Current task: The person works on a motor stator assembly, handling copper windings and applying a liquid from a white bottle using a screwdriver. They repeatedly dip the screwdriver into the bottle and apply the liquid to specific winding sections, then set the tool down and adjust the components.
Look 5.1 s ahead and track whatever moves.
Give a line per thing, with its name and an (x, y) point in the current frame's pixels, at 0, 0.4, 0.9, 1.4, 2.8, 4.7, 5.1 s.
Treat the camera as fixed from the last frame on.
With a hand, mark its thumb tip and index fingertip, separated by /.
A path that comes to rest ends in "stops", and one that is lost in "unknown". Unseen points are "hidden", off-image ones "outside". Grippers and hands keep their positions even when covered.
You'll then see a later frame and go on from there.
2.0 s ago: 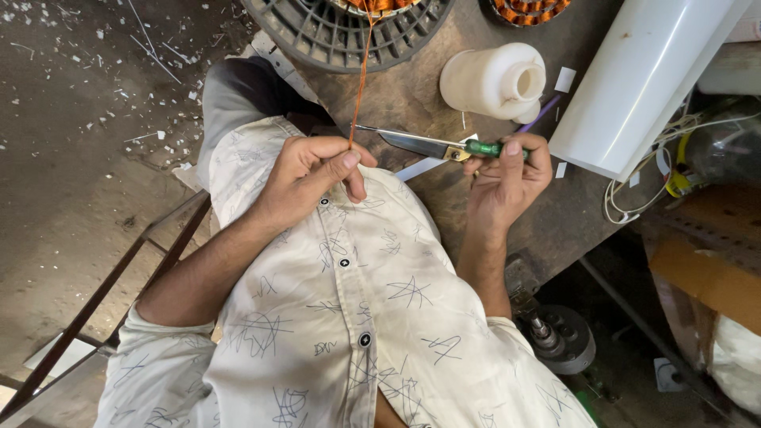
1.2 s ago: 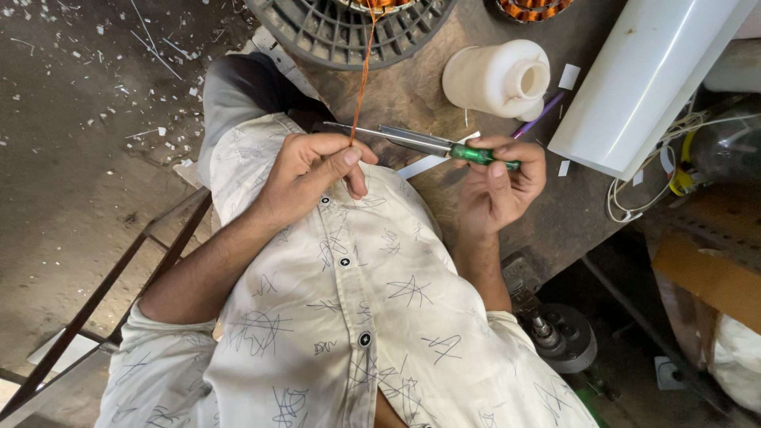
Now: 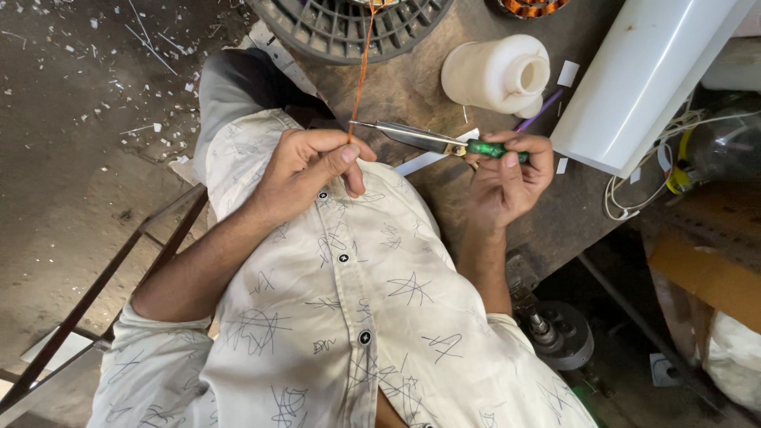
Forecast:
green-handled screwdriver: (466, 145) (468, 142) (457, 135) (475, 107) (617, 174) (556, 81) (554, 81)
copper-wound stator with yellow centre: (376, 2) (376, 2) (376, 2) (376, 2) outside outside outside
left hand: (352, 149)/(370, 161) (353, 148)/(370, 156) (351, 147)/(367, 157) (350, 147)/(366, 155) outside outside outside
right hand: (513, 153)/(513, 144) (518, 141)/(514, 138) (509, 131)/(501, 131) (532, 116)/(518, 115) (658, 198)/(647, 193) (525, 92)/(536, 95) (521, 94)/(535, 94)

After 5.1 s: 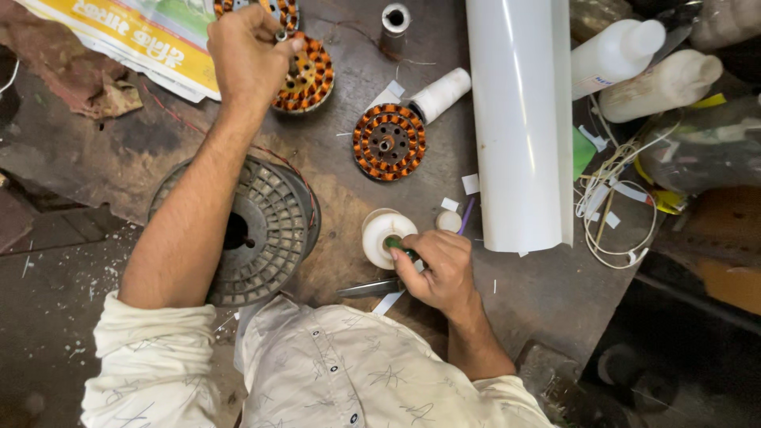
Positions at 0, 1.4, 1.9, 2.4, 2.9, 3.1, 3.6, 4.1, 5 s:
copper-wound stator with yellow centre: (298, 74) hidden (281, 115) stops
copper-wound stator with dark grey centre: (389, 143) (389, 143) (379, 148) (220, 186) (229, 228) (227, 223) (253, 232) (238, 244) (240, 251)
left hand: (310, 22)/(287, 18) (361, 120)/(354, 78) (382, 128)/(380, 124) (193, 183)/(166, 182) (211, 221)/(196, 220) (143, 220)/(118, 169) (170, 259)/(195, 202) (137, 358)/(212, 231) (203, 329)/(196, 231)
right hand: (396, 249)/(404, 246) (393, 261)/(404, 244) (458, 276)/(467, 264) (382, 338)/(385, 330) (272, 277)/(272, 253) (246, 268)/(249, 225) (262, 290)/(259, 251) (253, 281)/(258, 249) (289, 338)/(299, 325)

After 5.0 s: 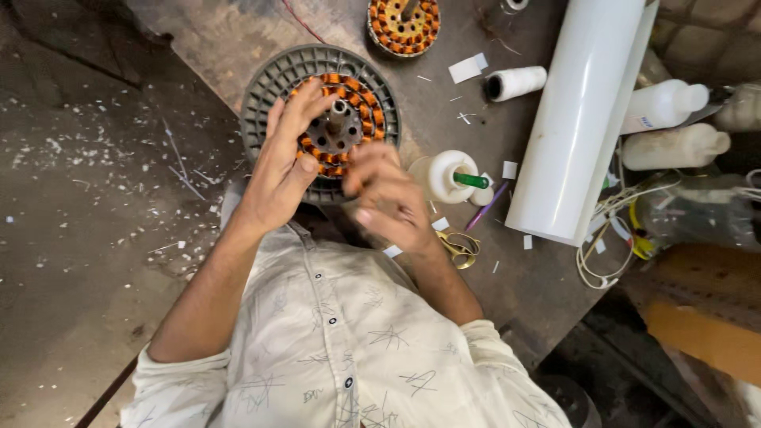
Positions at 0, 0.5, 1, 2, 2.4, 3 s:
left hand: (312, 163)/(311, 84) (339, 192)/(344, 102) (352, 201)/(365, 184) (385, 303)/(391, 288) (334, 195)/(343, 165) (365, 193)/(396, 156)
right hand: (359, 217)/(364, 213) (385, 242)/(370, 244) (389, 290)/(378, 287) (347, 207)/(340, 192) (381, 219)/(369, 215) (420, 204)/(404, 202)

